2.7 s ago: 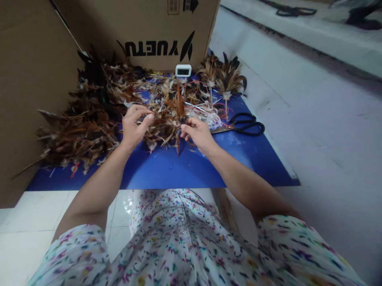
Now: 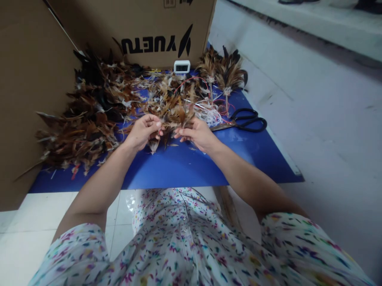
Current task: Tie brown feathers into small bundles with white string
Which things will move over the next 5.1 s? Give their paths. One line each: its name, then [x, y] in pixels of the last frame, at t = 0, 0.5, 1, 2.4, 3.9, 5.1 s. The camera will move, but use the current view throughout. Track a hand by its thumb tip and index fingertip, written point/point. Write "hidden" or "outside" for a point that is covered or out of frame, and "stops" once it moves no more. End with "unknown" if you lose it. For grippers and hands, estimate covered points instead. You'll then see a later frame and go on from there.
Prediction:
tuft of brown feathers: [174, 119] [171, 124] [155, 113] [173, 127] [66, 103] hidden
left hand: [166, 124]/[158, 122] [171, 129]/[162, 124] [162, 120]/[154, 120] [180, 138]/[174, 139] [96, 110]/[83, 101] [143, 126]/[141, 125]
right hand: [177, 132]/[180, 126] [171, 131]/[176, 129] [184, 115]/[182, 119] [176, 142]/[172, 147] [169, 143]/[163, 140] [177, 135]/[167, 137]

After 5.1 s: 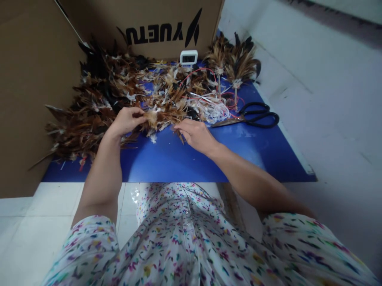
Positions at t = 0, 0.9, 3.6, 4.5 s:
left hand: [147, 120]/[145, 119] [170, 128]/[164, 132] [128, 93]/[122, 81] [179, 130]/[177, 133]
right hand: [181, 130]/[171, 132] [182, 123]/[177, 123] [186, 121]/[189, 114] [177, 128]/[178, 124]

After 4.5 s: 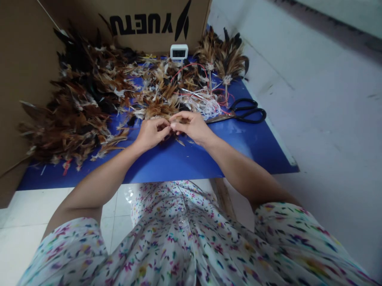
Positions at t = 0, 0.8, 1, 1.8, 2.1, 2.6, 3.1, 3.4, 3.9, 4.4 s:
left hand: [171, 127]/[170, 131] [173, 125]/[170, 125] [176, 127]/[171, 130] [174, 121]/[171, 127] [172, 120]/[170, 125] [168, 116]/[166, 122] [166, 115]/[164, 121] [162, 111]/[160, 117] [146, 102]/[145, 104] [151, 119]/[148, 117]
right hand: [169, 126]/[170, 121] [170, 119]/[175, 119] [170, 120]/[173, 120] [173, 122]/[173, 126] [175, 119]/[175, 124] [178, 116]/[178, 120] [177, 117]/[179, 120] [184, 107]/[184, 111] [230, 83]/[226, 89] [227, 93]/[225, 91]

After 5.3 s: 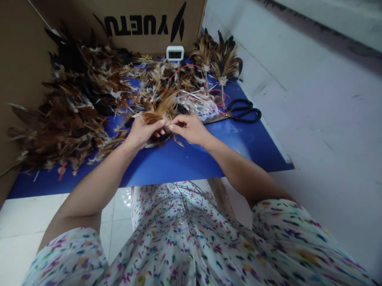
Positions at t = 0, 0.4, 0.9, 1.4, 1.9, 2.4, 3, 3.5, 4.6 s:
golden-brown feather bunch: [161, 110] [158, 112] [82, 87] hidden hidden hidden hidden hidden hidden
small fluffy tan feather bundle: hidden hidden hidden hidden hidden hidden [158, 133] [169, 129] [161, 111]
left hand: [169, 120]/[163, 124] [170, 120]/[160, 127] [84, 82]/[95, 96] [160, 125]/[163, 121] [159, 122]/[161, 122] [152, 152]/[149, 143] [158, 131]/[155, 132] [172, 128]/[166, 128] [162, 114]/[156, 120]
right hand: [167, 127]/[171, 130] [167, 127]/[170, 132] [173, 128]/[170, 127] [182, 124]/[175, 126] [180, 132]/[177, 135] [187, 119]/[186, 121] [185, 117]/[184, 116] [171, 124]/[173, 126] [165, 145]/[166, 146]

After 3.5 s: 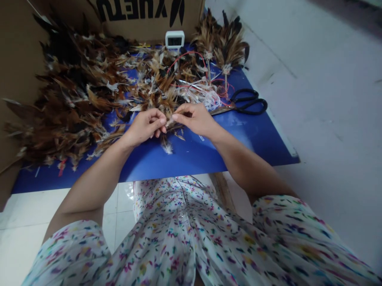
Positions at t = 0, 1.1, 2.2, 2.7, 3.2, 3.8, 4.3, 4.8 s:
small fluffy tan feather bundle: [168, 122] [159, 104] [167, 106] [170, 109] [167, 106] [167, 109] stops
left hand: [171, 121]/[164, 122] [160, 107]/[154, 114] [170, 118]/[162, 121] [172, 120]/[164, 122] [171, 116]/[163, 120] [173, 120]/[165, 122] [173, 121]/[165, 120] [174, 123]/[167, 125]
right hand: [170, 117]/[172, 119] [164, 139]/[165, 141] [169, 114]/[172, 112] [167, 120]/[171, 110] [170, 115]/[171, 113] [167, 118]/[169, 117] stops

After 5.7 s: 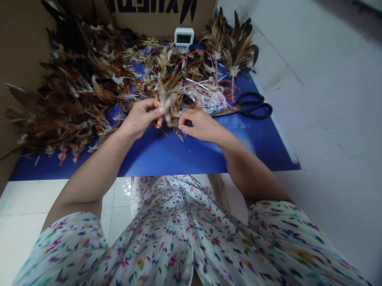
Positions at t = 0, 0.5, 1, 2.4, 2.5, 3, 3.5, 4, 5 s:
small fluffy tan feather bundle: [166, 100] [173, 111] [173, 111] [174, 110] [174, 110] [170, 107] [167, 103] stops
left hand: [171, 108]/[162, 111] [174, 121]/[167, 120] [176, 123]/[170, 124] [177, 124]/[171, 125] [177, 124]/[171, 126] [175, 114]/[168, 117] [172, 111]/[164, 113] stops
right hand: [181, 126]/[181, 129] [178, 121]/[181, 120] [179, 122]/[179, 126] [178, 117]/[175, 120] [178, 117]/[175, 121] [192, 108]/[191, 109] [194, 115]/[195, 117] [204, 115]/[197, 115] [188, 125]/[188, 127]

